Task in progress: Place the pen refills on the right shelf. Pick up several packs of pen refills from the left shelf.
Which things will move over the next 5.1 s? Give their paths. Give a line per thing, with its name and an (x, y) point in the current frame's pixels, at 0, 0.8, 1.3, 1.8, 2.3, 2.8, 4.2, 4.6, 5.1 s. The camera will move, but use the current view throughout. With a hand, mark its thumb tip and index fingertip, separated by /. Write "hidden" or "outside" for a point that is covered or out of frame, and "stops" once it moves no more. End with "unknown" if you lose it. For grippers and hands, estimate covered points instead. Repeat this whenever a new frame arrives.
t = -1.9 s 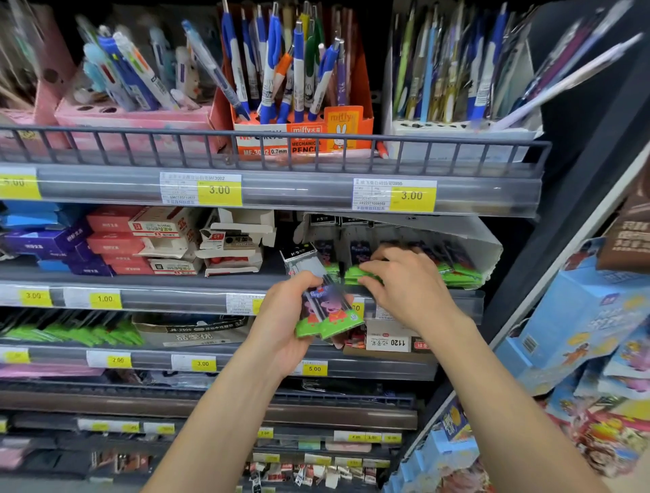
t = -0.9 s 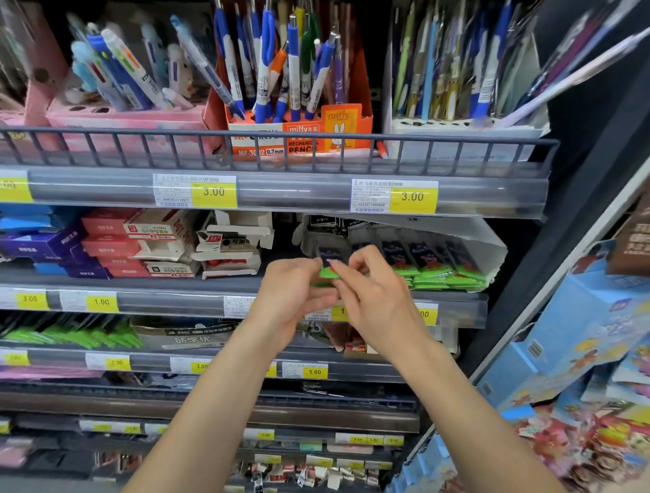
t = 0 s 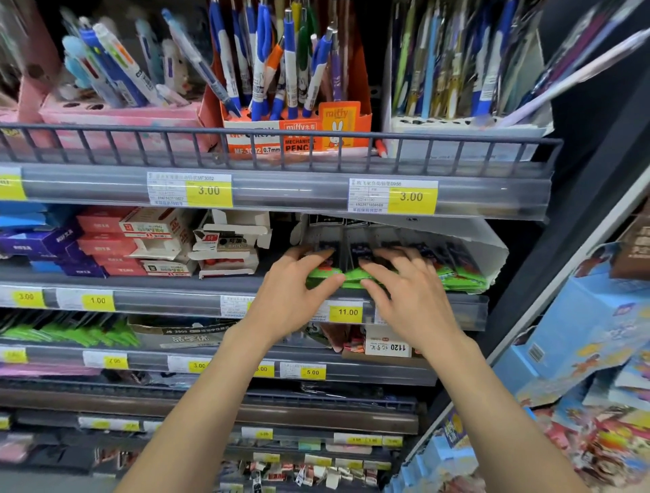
bunch of green-edged pen refill packs: hidden hidden hidden hidden hidden hidden (43, 357) (18, 353) (6, 360)
left hand: (340, 274)/(331, 251) (329, 273)/(323, 258) (187, 358)/(185, 334) (27, 397)/(20, 367) (57, 369)/(64, 327) (20, 339)/(41, 339) (45, 336)/(63, 337) (34, 321)/(51, 345) (25, 344)/(34, 347)
right hand: (369, 282)/(371, 266) (381, 284)/(372, 265) (239, 344)/(232, 338) (54, 364)/(61, 334) (93, 350)/(99, 344) (30, 348)/(39, 337) (52, 347)/(54, 354) (6, 382)/(18, 381) (105, 340)/(136, 336)

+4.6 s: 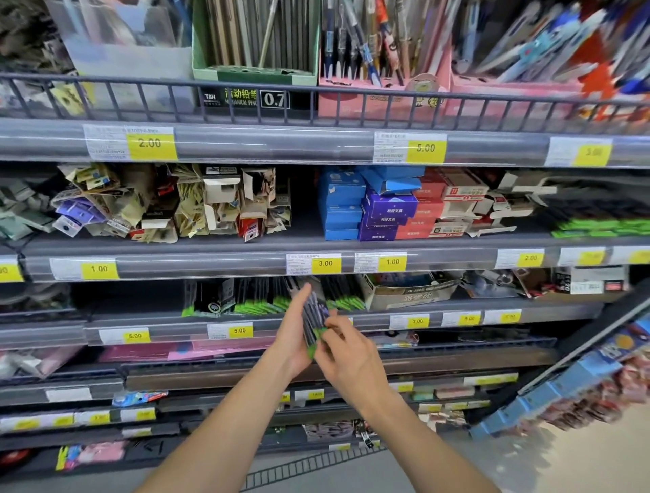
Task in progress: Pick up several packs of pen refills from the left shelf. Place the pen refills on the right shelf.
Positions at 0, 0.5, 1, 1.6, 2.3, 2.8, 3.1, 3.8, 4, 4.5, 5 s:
bunch of green-edged pen refill packs: (313, 317) (290, 327) (300, 328) (318, 320) (308, 332) (446, 348) (582, 369) outside outside outside outside
black pen refill pack: hidden hidden (350, 287) (339, 298) (325, 322) (481, 342) (648, 361) outside outside outside outside
left hand: (316, 288)/(334, 308) (307, 310)/(307, 314) (314, 310)/(313, 312) (325, 292)/(330, 303) (330, 316)/(329, 317) (474, 359)/(471, 353) (635, 367)/(585, 345) outside outside outside outside
right hand: (321, 342)/(325, 340) (351, 304)/(364, 299) (364, 296)/(365, 310) (358, 307)/(356, 315) (332, 333)/(334, 324) (491, 364)/(491, 347) outside outside outside outside outside

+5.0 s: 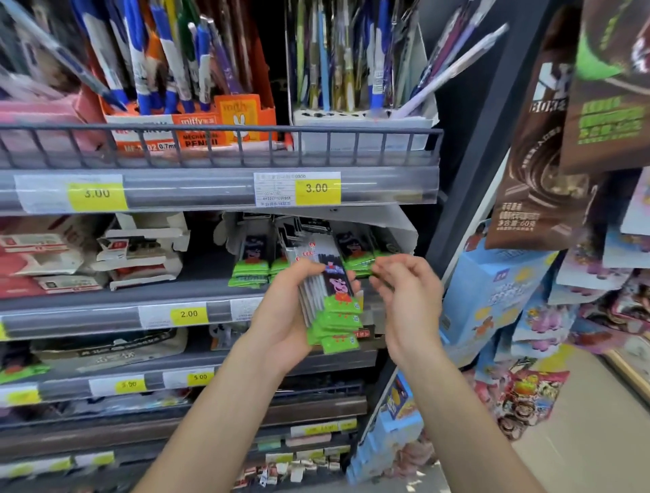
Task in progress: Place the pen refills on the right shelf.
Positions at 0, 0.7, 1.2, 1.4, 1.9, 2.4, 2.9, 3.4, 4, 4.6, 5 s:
bunch of green-edged pen refill packs: (323, 288) (303, 292) (288, 291) (289, 289) (282, 289) (294, 288) (286, 293) (264, 288) (262, 286) (230, 286) (224, 290)
cartoon pen refill pack: hidden (330, 286) (360, 255) (355, 248) (353, 245) (354, 240) stops
cartoon pen refill pack: hidden hidden hidden hidden hidden (314, 274) (320, 271) (325, 249) (326, 240) stops
cartoon pen refill pack: hidden hidden hidden hidden hidden hidden hidden hidden (282, 283) (290, 268) (305, 252)
left hand: (329, 271)/(344, 274) (316, 287)/(319, 281) (304, 277)/(314, 275) (304, 277)/(312, 274) (297, 279)/(309, 278) (304, 279)/(314, 283) (296, 278)/(311, 281) (271, 273)/(283, 273) (265, 262)/(280, 271) (245, 269)/(251, 266) (238, 269)/(246, 270)
right hand: (383, 268)/(382, 264) (341, 310)/(336, 305) (366, 270)/(364, 275) (361, 255)/(358, 264) (357, 274)/(349, 263) (335, 279)/(324, 278) (339, 293)/(331, 288) (329, 270)/(344, 267) (287, 296)/(289, 287) (299, 292)/(294, 297) (299, 269)/(323, 262)

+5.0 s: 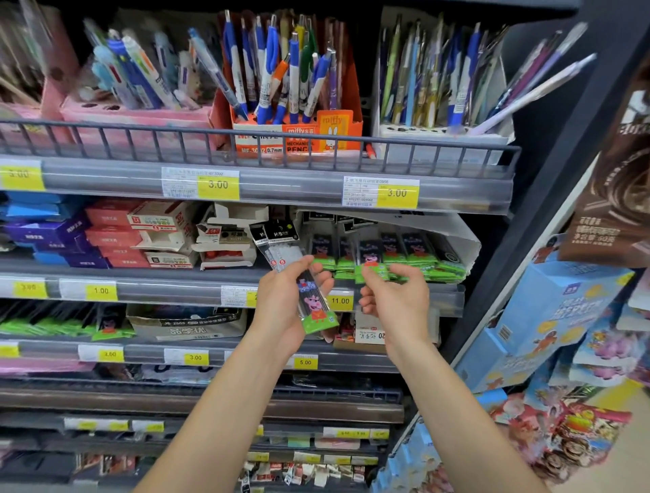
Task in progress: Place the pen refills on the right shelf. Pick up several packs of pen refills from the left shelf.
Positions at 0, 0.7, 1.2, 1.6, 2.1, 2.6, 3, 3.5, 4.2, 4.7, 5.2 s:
bunch of green-edged pen refill packs: (299, 278) (307, 275) (320, 275) (322, 250) (327, 246) (327, 245) (323, 241) (323, 241) hidden hidden hidden
cartoon pen refill pack: (369, 253) (354, 246) (355, 243) (355, 243) (355, 243) (355, 243) (355, 243) (355, 243) hidden hidden hidden
left hand: (313, 261)/(319, 263) (308, 257)/(323, 262) (322, 256)/(331, 265) (308, 251)/(306, 244) (327, 279)/(323, 253) (334, 262)/(325, 249) (333, 262)/(324, 249) (261, 311)/(259, 295) (50, 379)/(48, 346) (50, 365)/(55, 321) (53, 307)/(71, 318)
right hand: (366, 266)/(387, 263) (360, 265)/(355, 252) (334, 287)/(339, 282) (331, 263)/(337, 257) (335, 260)/(350, 263) (361, 264)/(361, 257) (363, 265)/(367, 256) (324, 302)/(320, 290) (83, 348)/(96, 324) (90, 333)/(108, 322) (57, 344)/(62, 325)

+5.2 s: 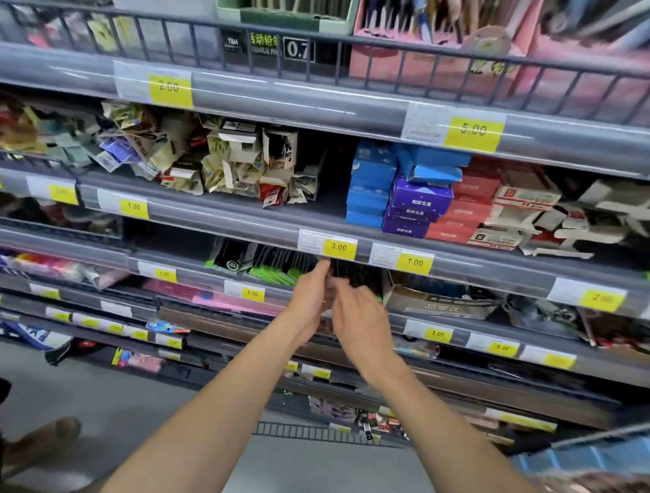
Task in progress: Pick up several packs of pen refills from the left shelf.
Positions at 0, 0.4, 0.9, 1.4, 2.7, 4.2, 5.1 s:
bunch of green-edged pen refill packs: hidden (282, 318) (276, 308) (285, 291) (259, 296) (266, 292) (286, 301)
left hand: (328, 264)/(341, 277) (277, 282)/(296, 292) (278, 276)/(294, 290) (279, 260)/(311, 288) (275, 279)/(281, 288) (278, 286)/(281, 287) (305, 301)/(304, 299)
right hand: (340, 304)/(340, 284) (337, 291)/(354, 278) (346, 288)/(344, 294) (286, 325)/(292, 308) (358, 289)/(357, 296) (342, 284)/(340, 294) (316, 320)/(305, 309)

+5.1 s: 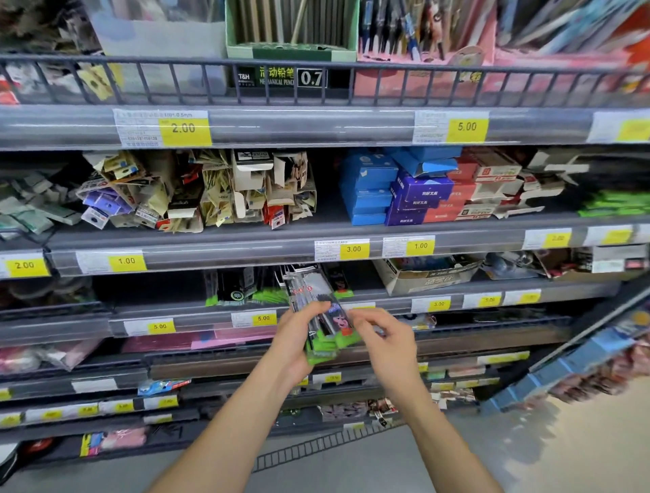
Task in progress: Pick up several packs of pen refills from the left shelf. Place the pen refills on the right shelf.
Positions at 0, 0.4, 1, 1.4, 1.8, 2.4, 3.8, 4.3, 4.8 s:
bunch of green-edged pen refill packs: (318, 313) (421, 335) outside outside outside outside outside outside outside
left hand: (335, 308)/(325, 307) (451, 346)/(423, 334) outside outside outside outside outside outside outside
right hand: (355, 321)/(346, 313) (454, 362)/(446, 358) outside outside outside outside outside outside outside

